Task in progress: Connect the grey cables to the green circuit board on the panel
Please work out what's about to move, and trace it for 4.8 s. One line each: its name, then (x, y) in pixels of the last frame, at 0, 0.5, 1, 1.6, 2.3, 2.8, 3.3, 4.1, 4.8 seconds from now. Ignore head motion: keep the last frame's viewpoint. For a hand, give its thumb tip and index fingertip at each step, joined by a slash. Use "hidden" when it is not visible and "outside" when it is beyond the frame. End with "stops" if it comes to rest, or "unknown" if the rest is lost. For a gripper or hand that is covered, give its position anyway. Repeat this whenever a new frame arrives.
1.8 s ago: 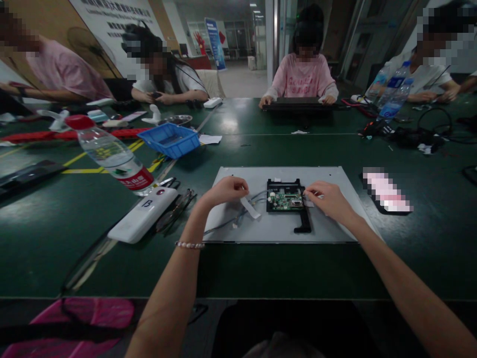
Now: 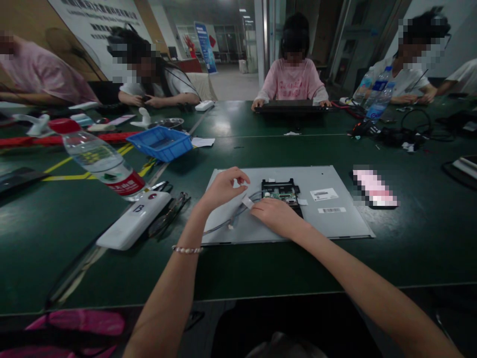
long white tape strip: (248, 203) (250, 204) (252, 205) (254, 207) (247, 192) (240, 196) (238, 193) (236, 189) (236, 189)
short white tape strip: (303, 202) (303, 202) (303, 202) (303, 202) (303, 202) (304, 200) (320, 192) hidden hidden
small white tape piece: (271, 180) (271, 180) (271, 180) (271, 180) (271, 180) (271, 180) hidden hidden (301, 178)
left hand: (247, 187)/(248, 185) (253, 201)/(253, 200) (251, 205)/(250, 199) (252, 203)/(250, 197) (237, 186)/(240, 186) (235, 187)/(242, 186) (272, 197)/(276, 185) (278, 209)/(284, 197) (279, 209)/(285, 195)
right hand: (258, 215)/(254, 216) (257, 214)/(256, 216) (255, 218)/(255, 218) (254, 221)/(255, 223) (308, 191)/(302, 187) (308, 203)/(304, 200) (325, 189)/(323, 182) (276, 182)/(272, 185) (311, 177)/(304, 174)

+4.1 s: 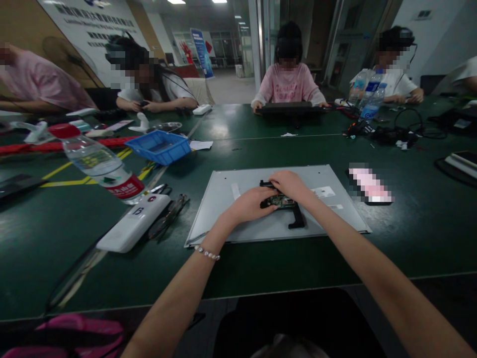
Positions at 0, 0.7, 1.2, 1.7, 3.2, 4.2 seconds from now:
left hand: (276, 208)/(282, 196) (277, 207)/(282, 194) (274, 204)/(272, 180) (275, 204)/(274, 181) (272, 204)/(267, 178) (270, 204)/(267, 178)
right hand: (274, 182)/(270, 185) (308, 176)/(301, 173) (309, 179)/(302, 177) (305, 180)/(300, 177) (301, 182)/(297, 176) (300, 177)/(294, 178)

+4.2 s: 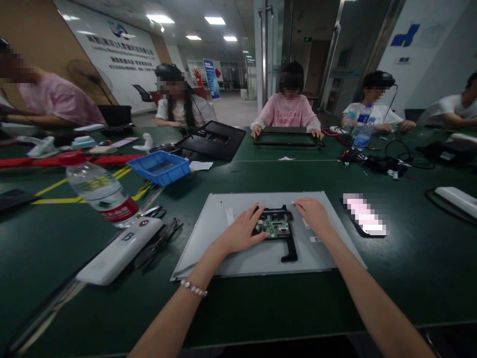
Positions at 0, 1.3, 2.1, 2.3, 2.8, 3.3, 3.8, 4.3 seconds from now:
short white tape strip: hidden hidden (311, 222) (311, 223) (320, 229) (297, 227) (294, 232) (293, 232)
small white tape piece: (294, 202) hidden (279, 208) stops
left hand: (267, 235)/(265, 207) (269, 234)/(266, 207) (270, 234)/(267, 207) (270, 234)/(267, 207) (269, 235)/(270, 207) (277, 235)/(286, 225) (290, 247)/(294, 232) (288, 245)/(294, 235)
right hand: (298, 206)/(292, 206) (282, 210)/(278, 211) (316, 225)/(310, 219) (318, 225)/(310, 221) (322, 224)/(319, 226) (305, 226)/(298, 223) (299, 232)/(296, 230) (297, 233)/(295, 231)

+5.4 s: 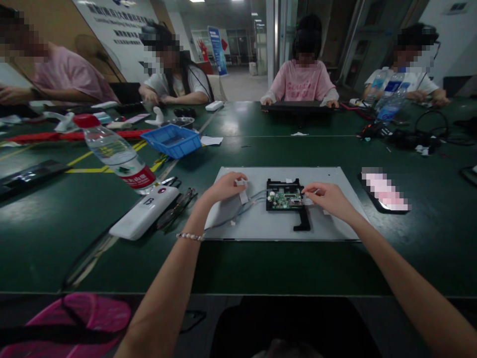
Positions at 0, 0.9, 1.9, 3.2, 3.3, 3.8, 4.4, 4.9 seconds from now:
long white tape strip: (243, 194) (254, 205) (248, 205) (251, 208) (251, 207) (248, 206) (243, 202) (237, 203)
short white tape strip: (307, 201) hidden (306, 202) (306, 202) (306, 202) (306, 202) (307, 202) (316, 195)
left hand: (246, 187)/(247, 182) (250, 195)/(251, 197) (249, 195)/(251, 191) (242, 199)/(243, 201) (240, 198)/(241, 200) (243, 190)/(241, 192) (238, 190)/(242, 192) (239, 193)/(244, 193)
right hand: (308, 195)/(303, 194) (284, 204)/(275, 203) (254, 228)/(249, 222) (260, 228)/(259, 231) (260, 228)/(260, 231) (265, 219)/(257, 217) (312, 199)/(308, 197) (320, 195)/(320, 197)

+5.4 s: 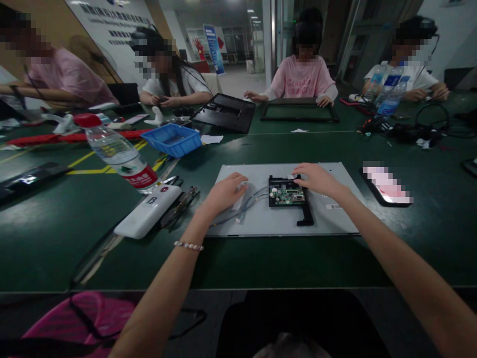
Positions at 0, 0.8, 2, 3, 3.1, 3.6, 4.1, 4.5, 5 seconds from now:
small white tape piece: (296, 176) (302, 168) hidden hidden hidden hidden (312, 178) (312, 177) hidden
left hand: (246, 187)/(249, 182) (247, 187)/(249, 179) (247, 186)/(250, 177) (247, 185)/(250, 175) (247, 185)/(250, 177) (245, 189)/(248, 187) (242, 185)/(248, 182) (268, 181)/(268, 165) (286, 193)/(279, 173)
right hand: (297, 180)/(292, 176) (318, 176)/(311, 171) (318, 171)/(314, 171) (320, 171)/(319, 175) (321, 170)/(320, 176) (320, 173)/(318, 178) (318, 175)/(315, 175) (313, 178)/(313, 174) (314, 177)/(312, 181)

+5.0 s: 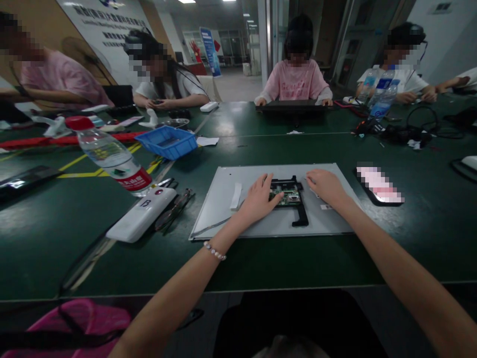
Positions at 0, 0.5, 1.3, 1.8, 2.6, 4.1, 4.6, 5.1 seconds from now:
left hand: (281, 194)/(274, 175) (280, 193)/(272, 176) (278, 194)/(270, 177) (278, 194)/(271, 177) (278, 193)/(271, 176) (290, 208)/(297, 197) (290, 207)/(300, 196) (290, 209)/(301, 199)
right hand: (309, 179)/(307, 183) (302, 173)/(297, 174) (277, 180)/(273, 183) (276, 178)/(274, 181) (277, 180)/(273, 181) (309, 191)/(305, 188) (306, 196)/(308, 197) (304, 198)/(302, 195)

